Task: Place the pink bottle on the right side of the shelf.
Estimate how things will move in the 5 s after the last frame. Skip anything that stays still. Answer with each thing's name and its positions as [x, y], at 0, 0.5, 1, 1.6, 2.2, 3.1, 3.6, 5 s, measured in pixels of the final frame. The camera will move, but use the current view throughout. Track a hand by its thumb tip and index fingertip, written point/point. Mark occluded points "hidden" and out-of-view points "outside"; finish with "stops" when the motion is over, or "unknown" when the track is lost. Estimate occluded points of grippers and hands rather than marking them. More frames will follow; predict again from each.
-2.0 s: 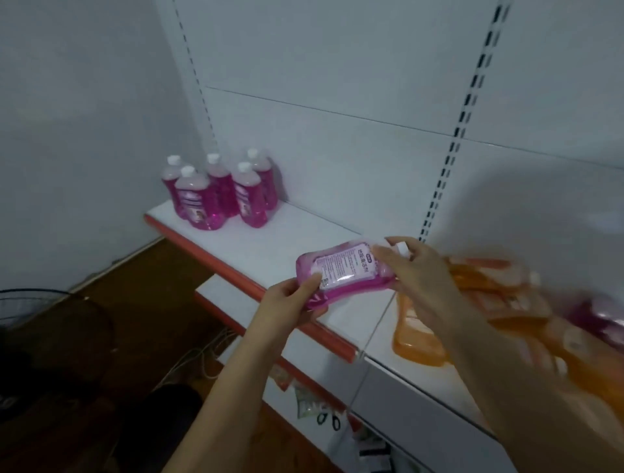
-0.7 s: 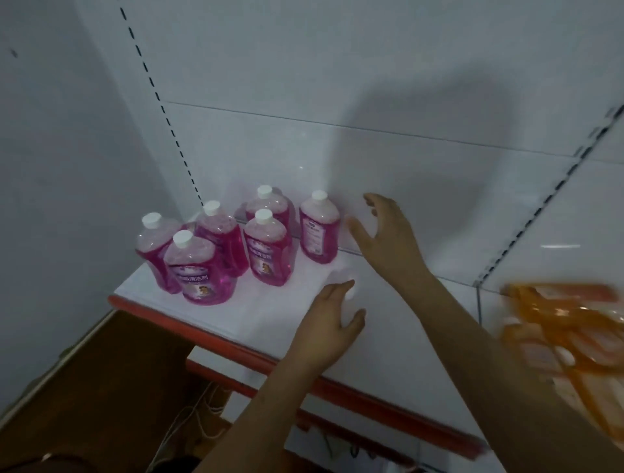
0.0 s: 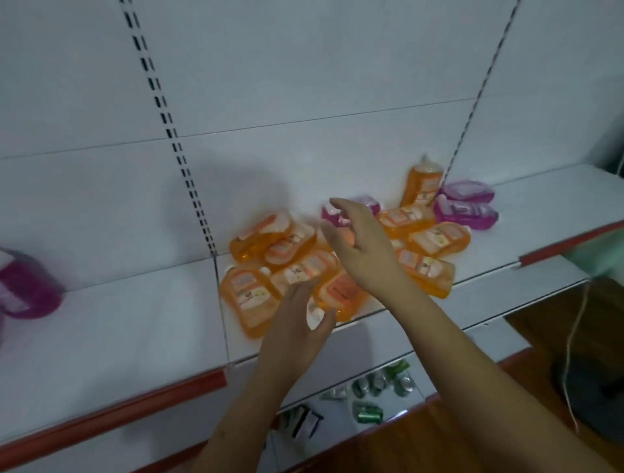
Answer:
pink bottle with white cap: [351, 210] [351, 210] [352, 215] [359, 181] [178, 295] outside stops
left hand: [334, 305]/[323, 271] [410, 251]/[392, 232] [352, 213]/[339, 211] [368, 185]/[346, 183] [167, 319]/[145, 314] outside outside [490, 226]/[477, 212]
right hand: [323, 220]/[330, 198] [444, 185]/[443, 170] [377, 211]/[374, 197] [382, 157]/[384, 153] [204, 244]/[203, 256] [4, 340]/[37, 351] outside [531, 190]/[535, 177]

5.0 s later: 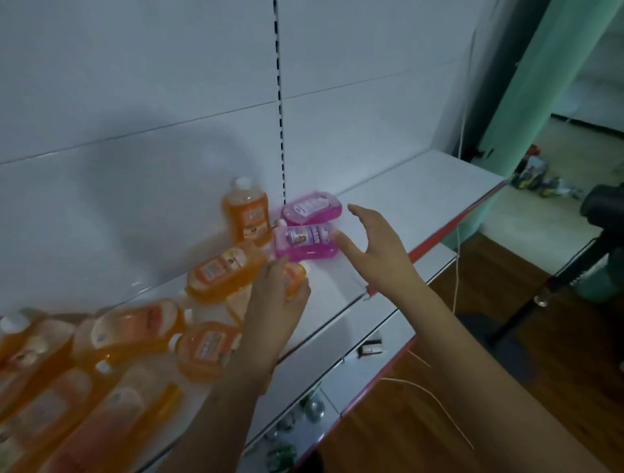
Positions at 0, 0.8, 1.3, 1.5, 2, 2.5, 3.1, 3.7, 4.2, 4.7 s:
pink bottle with white cap: [306, 241] [322, 224] [289, 226] [234, 259] outside outside outside outside stops
left hand: [306, 277]/[294, 257] [297, 210]/[299, 214] [262, 232]/[263, 233] [209, 277]/[209, 275] unknown
right hand: [335, 231]/[342, 207] [334, 248]/[329, 213] [315, 196]/[301, 189] [264, 215]/[253, 225] outside outside outside outside [322, 267]/[328, 231] [362, 184]/[365, 163]

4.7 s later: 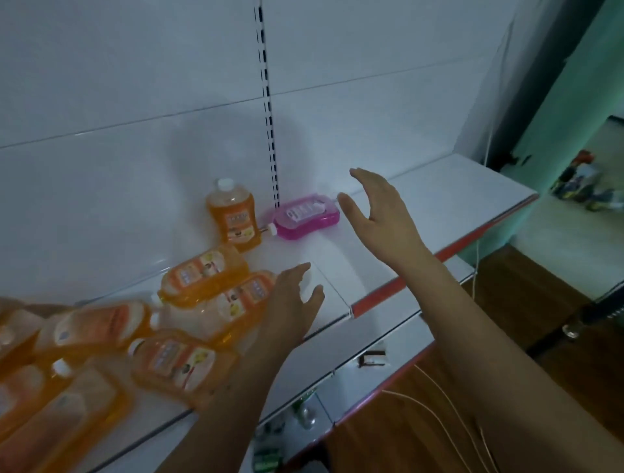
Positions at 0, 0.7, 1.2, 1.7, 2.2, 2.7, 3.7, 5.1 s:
pink bottle with white cap: [304, 216] [303, 216] [313, 207] [234, 255] outside outside outside hidden
left hand: [321, 286]/[310, 263] [293, 218]/[295, 221] [305, 205]/[300, 211] [203, 266]/[207, 269] outside outside outside outside
right hand: [342, 195]/[352, 171] [319, 198]/[320, 199] [334, 198]/[329, 192] [259, 224]/[244, 224] outside outside outside unknown

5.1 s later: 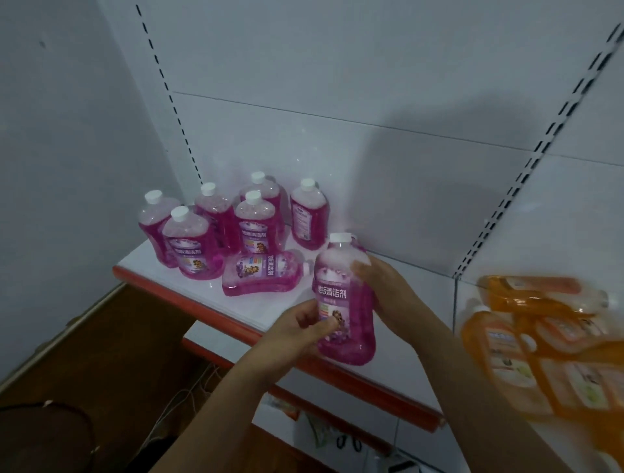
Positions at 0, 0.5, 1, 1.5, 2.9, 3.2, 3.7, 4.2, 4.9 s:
pink bottle with white cap: [340, 267] [340, 267] [340, 267] [348, 266] [398, 236] [410, 242] [402, 236] stops
pink bottle with white cap: [343, 300] [441, 262] [466, 251] [454, 258] [454, 258] [461, 256] [454, 249] [453, 250] [441, 235]
left hand: [340, 318]/[344, 309] [434, 293]/[421, 272] [443, 271]/[435, 253] [357, 260]/[344, 239] [404, 267]/[393, 238] [415, 264]/[394, 242] [402, 260]/[385, 243] [403, 259]/[388, 241] [244, 278]/[229, 273]
right hand: [344, 264]/[331, 256] [428, 261]/[433, 230] [469, 250]/[479, 223] [443, 222]/[461, 195] [436, 213]/[436, 196] [451, 253]/[465, 222] [456, 255]/[458, 220] [449, 256]/[467, 211] [301, 259]/[302, 255]

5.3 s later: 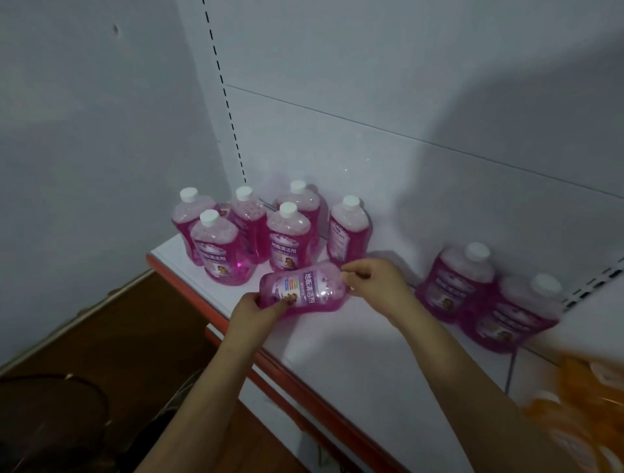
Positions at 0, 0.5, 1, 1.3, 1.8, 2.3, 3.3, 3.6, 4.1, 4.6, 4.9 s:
pink bottle with white cap: [348, 231] [348, 231] [348, 231] [348, 231] [345, 244] [401, 281] [515, 347] [512, 345] [500, 345] stops
pink bottle with white cap: [304, 290] [396, 257] [408, 260] stops
left hand: [288, 301]/[276, 298] [392, 280]/[381, 268] [407, 282]/[395, 261] [346, 281]/[341, 264] [344, 284]/[326, 252] [384, 310]/[385, 287] [491, 361]/[483, 337] [485, 358]/[484, 332] [448, 348]/[446, 315] [268, 288]/[258, 265] [286, 288]/[269, 254]
right hand: [342, 276]/[339, 273] [402, 224]/[400, 216] [414, 231]/[406, 224] [368, 214]/[372, 201] [350, 215]/[356, 211] [411, 229]/[420, 233] [535, 326]/[550, 317] [533, 324]/[549, 316] [515, 290]/[533, 265] [288, 214]/[293, 194] [283, 221]/[282, 213]

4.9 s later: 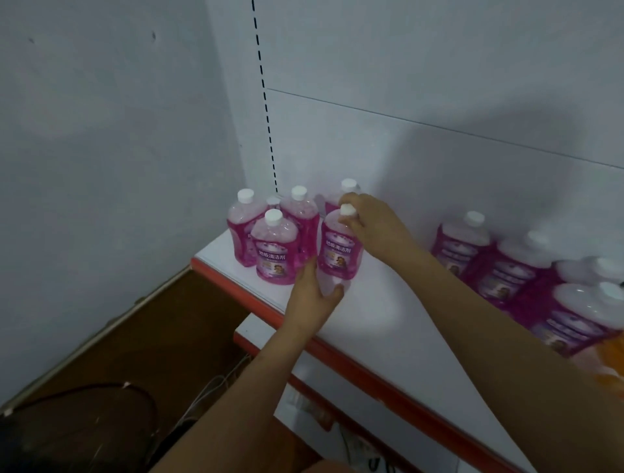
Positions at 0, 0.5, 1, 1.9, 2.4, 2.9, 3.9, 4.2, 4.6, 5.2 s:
pink bottle with white cap: [341, 245] [422, 267] [505, 283] [506, 292] stops
pink bottle with white cap: [276, 248] [276, 248] [276, 248] [276, 248] [277, 251] [307, 253] [450, 271] stops
left hand: [345, 284]/[322, 252] [406, 296]/[399, 273] [486, 303]/[470, 284] [373, 280]/[369, 272] [288, 269]/[257, 249] [306, 279]/[293, 254] [439, 295]/[427, 279] [368, 278]/[366, 264] [257, 254]/[229, 238] [255, 253]/[251, 233]
right hand: [343, 218]/[340, 211] [436, 237]/[430, 226] [526, 258]/[519, 244] [405, 208]/[407, 190] [263, 230]/[265, 214] [305, 221]/[306, 219] [461, 248]/[462, 232] [393, 215]/[397, 200] [261, 204]/[259, 177] [239, 201]/[245, 199]

